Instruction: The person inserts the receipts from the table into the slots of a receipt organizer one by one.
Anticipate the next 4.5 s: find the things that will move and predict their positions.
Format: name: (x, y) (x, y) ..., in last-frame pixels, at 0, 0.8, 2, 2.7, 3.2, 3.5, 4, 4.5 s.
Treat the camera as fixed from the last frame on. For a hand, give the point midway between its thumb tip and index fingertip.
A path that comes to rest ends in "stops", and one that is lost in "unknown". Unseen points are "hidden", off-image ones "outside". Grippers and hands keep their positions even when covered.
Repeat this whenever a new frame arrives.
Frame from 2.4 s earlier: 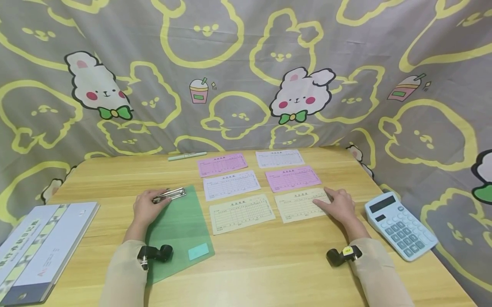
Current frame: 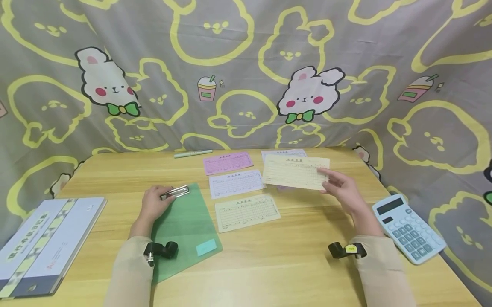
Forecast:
yellow receipt: (296, 172) (221, 195) (178, 209) (175, 210) stops
right hand: (322, 177) (246, 191) (199, 205) (193, 207) (195, 209) (193, 209) stops

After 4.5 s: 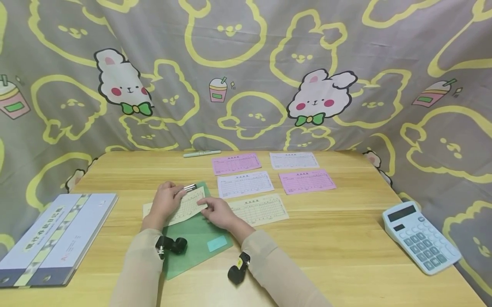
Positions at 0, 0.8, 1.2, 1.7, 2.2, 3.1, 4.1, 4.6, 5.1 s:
right hand: (198, 209) (202, 203) (204, 202) (202, 201) (218, 194) (280, 197) (276, 203) (274, 205) (276, 200)

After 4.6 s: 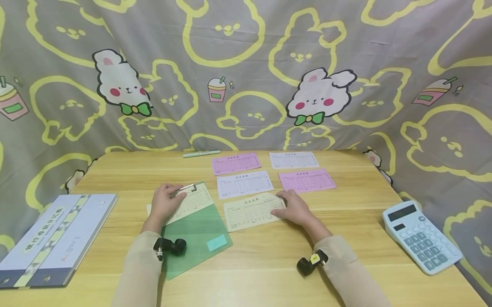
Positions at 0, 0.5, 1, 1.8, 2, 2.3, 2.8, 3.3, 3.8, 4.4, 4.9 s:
yellow receipt: (254, 211) (255, 209) (257, 213) (258, 208) (258, 204) (259, 202) (246, 196) (217, 205) (199, 211) (192, 213) (187, 210)
right hand: (274, 205) (276, 200) (279, 208) (284, 208) (283, 208) (285, 203) (275, 194) (243, 200) (225, 206) (216, 211) (211, 210)

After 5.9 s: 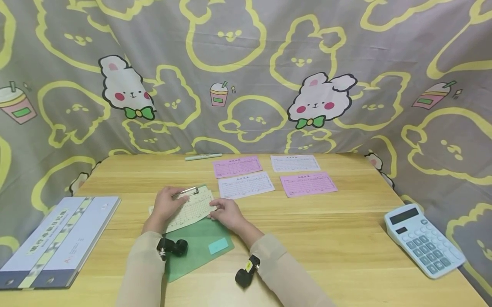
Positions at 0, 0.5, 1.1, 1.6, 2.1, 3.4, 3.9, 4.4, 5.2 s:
right hand: (209, 211) (208, 210) (208, 209) (208, 208) (207, 206) (213, 199) (251, 182) (293, 174) (329, 173)

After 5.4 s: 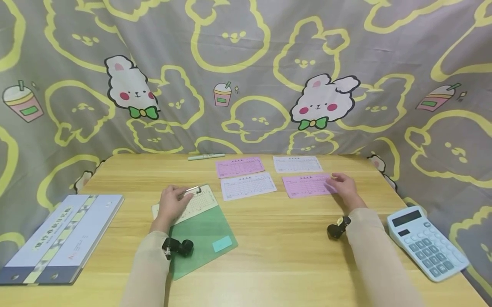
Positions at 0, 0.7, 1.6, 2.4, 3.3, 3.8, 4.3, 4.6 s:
pink receipt: (311, 185) (311, 188) (312, 189) (316, 188) (318, 183) (315, 174) (282, 178) (260, 187)
right hand: (332, 178) (334, 183) (334, 187) (337, 184) (344, 183) (341, 174) (307, 179) (285, 185)

